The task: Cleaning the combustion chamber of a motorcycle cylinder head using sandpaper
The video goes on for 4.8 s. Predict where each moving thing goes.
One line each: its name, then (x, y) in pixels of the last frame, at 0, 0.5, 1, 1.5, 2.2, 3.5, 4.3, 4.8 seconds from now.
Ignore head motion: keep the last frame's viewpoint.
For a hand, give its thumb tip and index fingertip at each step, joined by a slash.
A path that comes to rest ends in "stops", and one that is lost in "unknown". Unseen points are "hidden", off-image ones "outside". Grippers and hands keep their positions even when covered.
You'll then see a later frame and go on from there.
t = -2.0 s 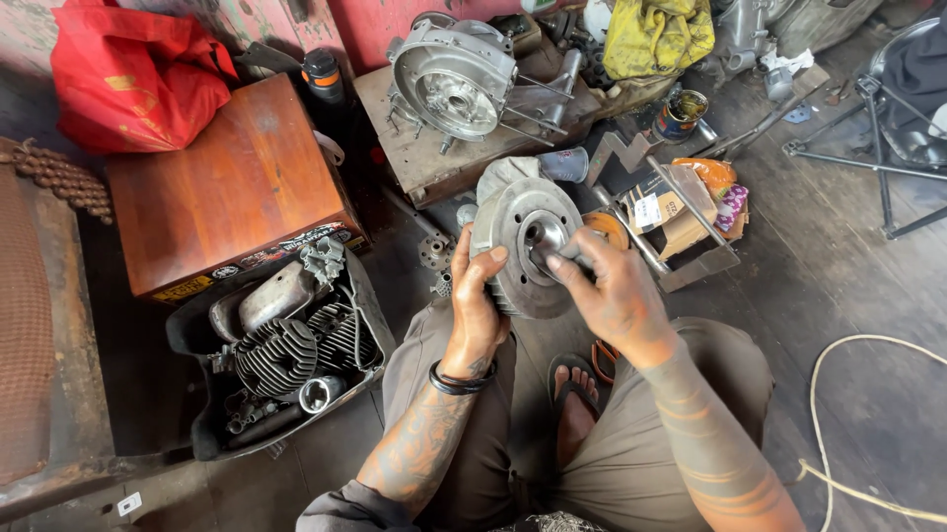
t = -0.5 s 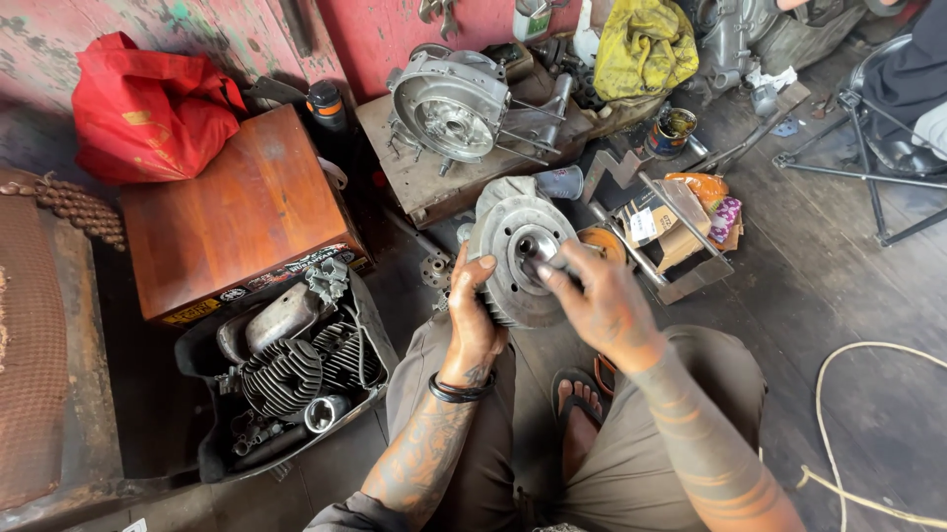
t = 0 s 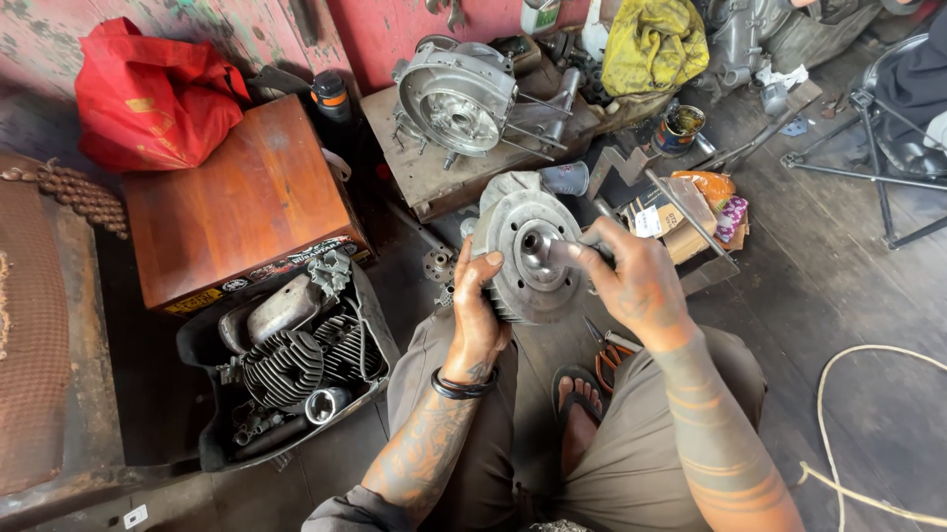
small folded piece of dark sandpaper: (570, 247) (552, 267) (560, 258) (568, 247) (556, 262) (564, 262) stops
right hand: (570, 247)/(579, 259) (551, 268)/(566, 276) (559, 256)/(573, 270) (565, 253)/(575, 266) (558, 263)/(569, 273) (564, 263)/(573, 272) (560, 272)/(569, 277) (572, 264)/(580, 272)

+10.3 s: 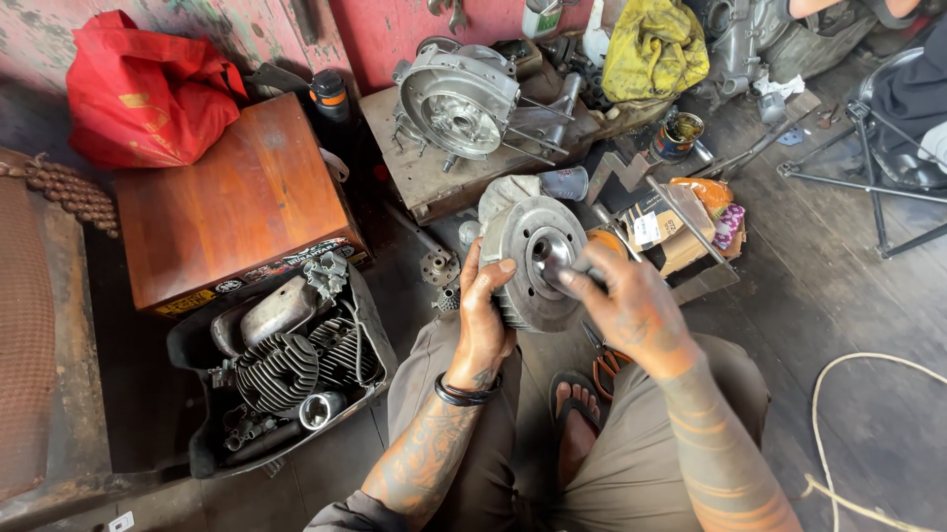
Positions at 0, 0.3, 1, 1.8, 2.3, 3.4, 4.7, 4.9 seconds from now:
small folded piece of dark sandpaper: (568, 269) (571, 266) (586, 253) (576, 261) (571, 267) (591, 252) (571, 270) (585, 256)
left hand: (510, 266)/(506, 246) (508, 264)/(503, 245) (517, 255)/(503, 225) (518, 254)/(499, 224) (516, 259)/(507, 231) (515, 262)/(504, 233) (512, 263)/(507, 243) (512, 265)/(503, 244)
right hand: (571, 272)/(581, 277) (571, 271)/(581, 276) (586, 265)/(596, 267) (576, 268)/(586, 273) (570, 272)/(583, 277) (588, 261)/(598, 268) (572, 275)/(580, 281) (587, 260)/(602, 265)

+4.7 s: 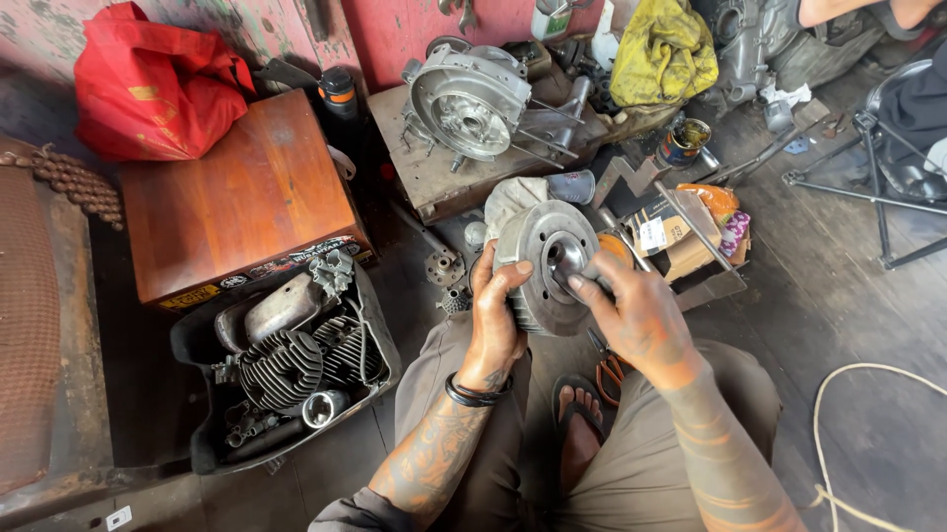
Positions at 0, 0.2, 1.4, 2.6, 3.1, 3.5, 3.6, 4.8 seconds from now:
finned grey metal cylinder head: (547, 267) (547, 267) (519, 281) (480, 496) outside outside (459, 525) (496, 310)
small folded piece of dark sandpaper: (582, 275) (596, 261) (561, 269) (526, 412) (570, 472) (515, 501) (518, 491) (537, 308)
left hand: (525, 266)/(518, 246) (523, 268)/(515, 247) (490, 282)/(485, 263) (430, 525)/(414, 467) outside/(446, 488) outside/(403, 492) outside/(396, 488) (465, 317)/(454, 285)
right hand: (582, 280)/(590, 285) (598, 265)/(613, 270) (561, 279)/(574, 274) (529, 425)/(545, 412) (568, 479)/(578, 460) (522, 510)/(529, 498) (523, 499)/(529, 490) (534, 306)/(532, 298)

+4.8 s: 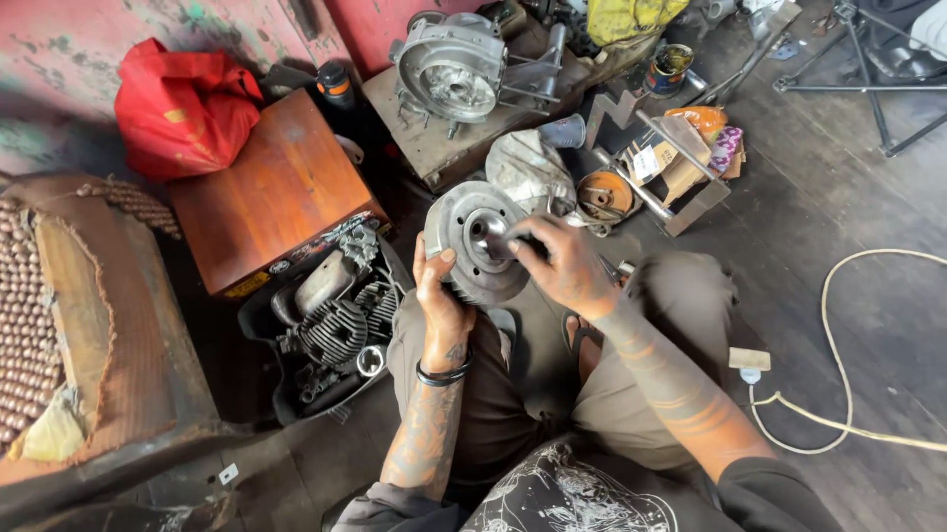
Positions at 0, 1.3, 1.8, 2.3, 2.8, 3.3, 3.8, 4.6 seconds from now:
finned grey metal cylinder head: (478, 244) (492, 206) (494, 208) (505, 202) (496, 207) stops
small folded piece of dark sandpaper: (515, 241) (519, 221) (523, 222) (527, 213) (523, 219) (517, 221) (522, 211) (527, 208)
left hand: (453, 251)/(444, 230) (469, 208)/(463, 199) (472, 212)/(467, 201) (476, 209)/(472, 196) (473, 211)/(468, 199) stops
right hand: (512, 240)/(509, 233) (514, 233)/(517, 217) (521, 226)/(517, 219) (530, 223)/(526, 217) (522, 227)/(516, 220) (513, 227)/(508, 221) (522, 220)/(516, 213) (527, 216)/(524, 214)

